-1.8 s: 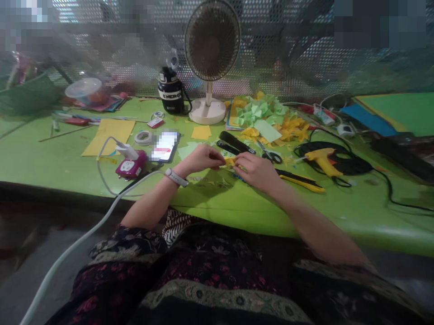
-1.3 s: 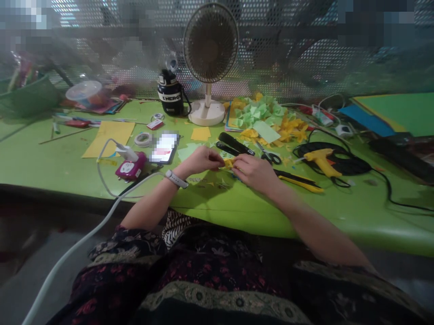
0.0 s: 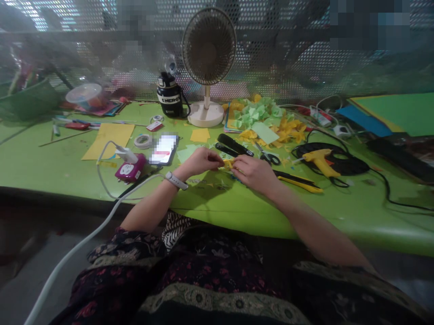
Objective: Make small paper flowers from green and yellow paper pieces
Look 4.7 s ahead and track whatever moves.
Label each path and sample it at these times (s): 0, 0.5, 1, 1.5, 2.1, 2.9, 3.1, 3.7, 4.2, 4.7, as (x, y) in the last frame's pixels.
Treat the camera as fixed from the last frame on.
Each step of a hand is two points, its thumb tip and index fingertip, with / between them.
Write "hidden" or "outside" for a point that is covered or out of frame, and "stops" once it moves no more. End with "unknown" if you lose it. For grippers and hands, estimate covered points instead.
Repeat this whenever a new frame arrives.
small yellow and green paper flower: (229, 164) (229, 164) (229, 164) (229, 156) (231, 151) (232, 149) (233, 151) (231, 153) (260, 142) (266, 140)
left hand: (223, 165)/(223, 166) (224, 165)/(223, 166) (225, 165)/(223, 166) (221, 155)/(222, 150) (224, 156)/(224, 155) (222, 154)/(223, 154) (221, 154)/(223, 154) (223, 157)/(225, 157) (223, 154)/(224, 148) (224, 154)/(225, 153)
right hand: (232, 168)/(231, 168) (232, 169)/(232, 169) (232, 168)/(231, 168) (236, 162)/(234, 162) (239, 159)/(234, 156) (241, 160)/(236, 154) (244, 157)/(242, 155) (238, 158)/(237, 161) (261, 142)/(261, 148) (273, 140)/(269, 143)

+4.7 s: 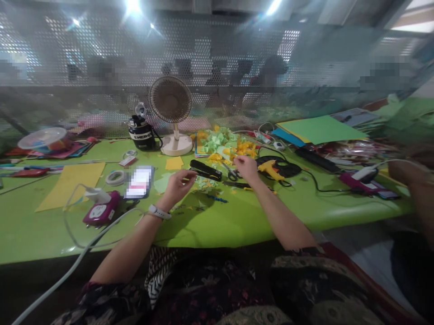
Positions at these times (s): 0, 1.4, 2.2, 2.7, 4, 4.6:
small yellow and green paper flower: (229, 160) (237, 142) hidden hidden hidden hidden
black stapler: (205, 171) (205, 171) (202, 168) (195, 158) (196, 162) (196, 162)
black-handled scissors: (231, 174) (231, 174) (231, 174) (231, 174) (228, 170) (214, 173)
left hand: (196, 177)/(197, 176) (194, 176)/(197, 175) (168, 158)/(165, 151) (171, 159)/(170, 154) (180, 166)/(180, 161) (182, 166)/(183, 163)
right hand: (234, 160)/(232, 162) (240, 143)/(239, 145) (208, 172)/(208, 169) (199, 161)/(200, 158) (233, 173)/(227, 166) (238, 175)/(234, 170)

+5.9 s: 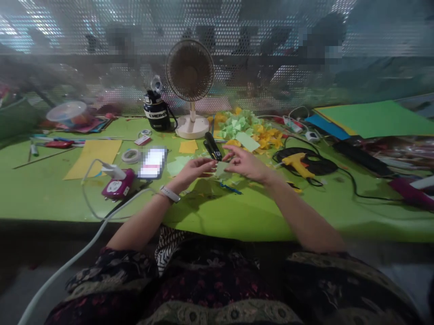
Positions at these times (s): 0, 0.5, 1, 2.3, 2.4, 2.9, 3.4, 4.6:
right hand: (224, 170)/(220, 148) (227, 168)/(217, 159) (219, 164)/(219, 164) (218, 166)/(220, 167) (218, 167)/(220, 167) (219, 165)/(224, 164) (218, 166)/(226, 171) (220, 164)/(226, 168)

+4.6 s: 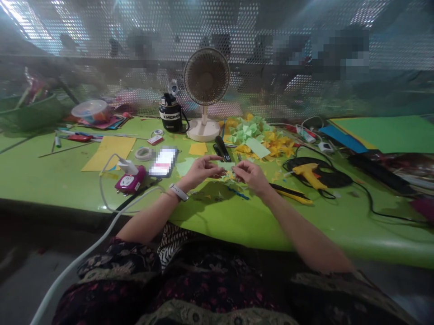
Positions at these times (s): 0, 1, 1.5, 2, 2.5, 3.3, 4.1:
light green paper piece: (226, 166) (230, 169) (228, 169) (225, 171) (223, 175) (224, 174) hidden
yellow paper piece: (198, 149) (198, 149) (198, 149) (198, 149) (199, 147) (203, 139) (225, 165)
left hand: (223, 170)/(223, 160) (224, 173)/(224, 161) (222, 172)/(222, 161) (197, 142)/(194, 136) (199, 151)/(191, 146) (208, 136)/(201, 137) (223, 160)/(226, 165)

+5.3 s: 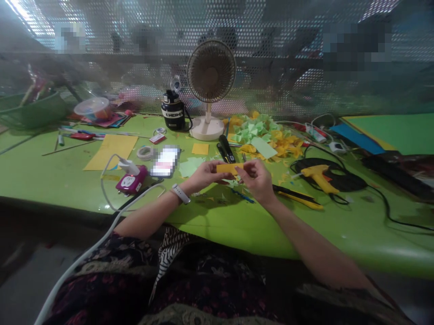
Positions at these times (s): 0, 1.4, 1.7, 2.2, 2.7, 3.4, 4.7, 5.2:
left hand: (232, 175)/(230, 169) (230, 175)/(228, 164) (228, 173)/(225, 162) (222, 163)/(223, 155) (228, 176)/(228, 162) (224, 172)/(223, 158) (227, 168)/(223, 170) (230, 173)/(225, 175)
right hand: (235, 169)/(243, 168) (233, 170)/(237, 164) (236, 168)/(240, 161) (239, 166)/(243, 158) (229, 178)/(231, 174) (237, 175)/(239, 177) (234, 179)/(228, 179) (232, 176)/(229, 175)

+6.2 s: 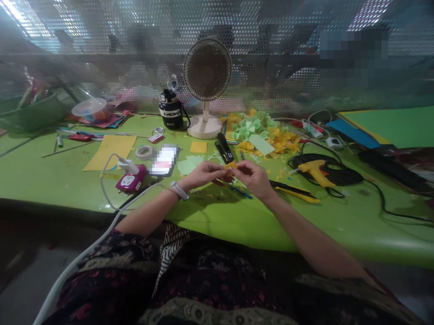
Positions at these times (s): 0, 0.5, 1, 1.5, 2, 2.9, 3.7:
black-handled scissors: (243, 156) (243, 156) (243, 156) (243, 156) (243, 156) (245, 165) (251, 164)
left hand: (230, 173)/(232, 176) (230, 174)/(231, 176) (230, 176)/(228, 181) (232, 177)/(226, 179) (229, 170)/(223, 175) (229, 164)/(224, 167) (227, 163)/(223, 167)
right hand: (229, 170)/(232, 171) (228, 170)/(232, 171) (229, 171)/(236, 178) (228, 171)/(237, 180) (229, 173)/(234, 182) (242, 167)/(250, 169) (251, 169)/(257, 171)

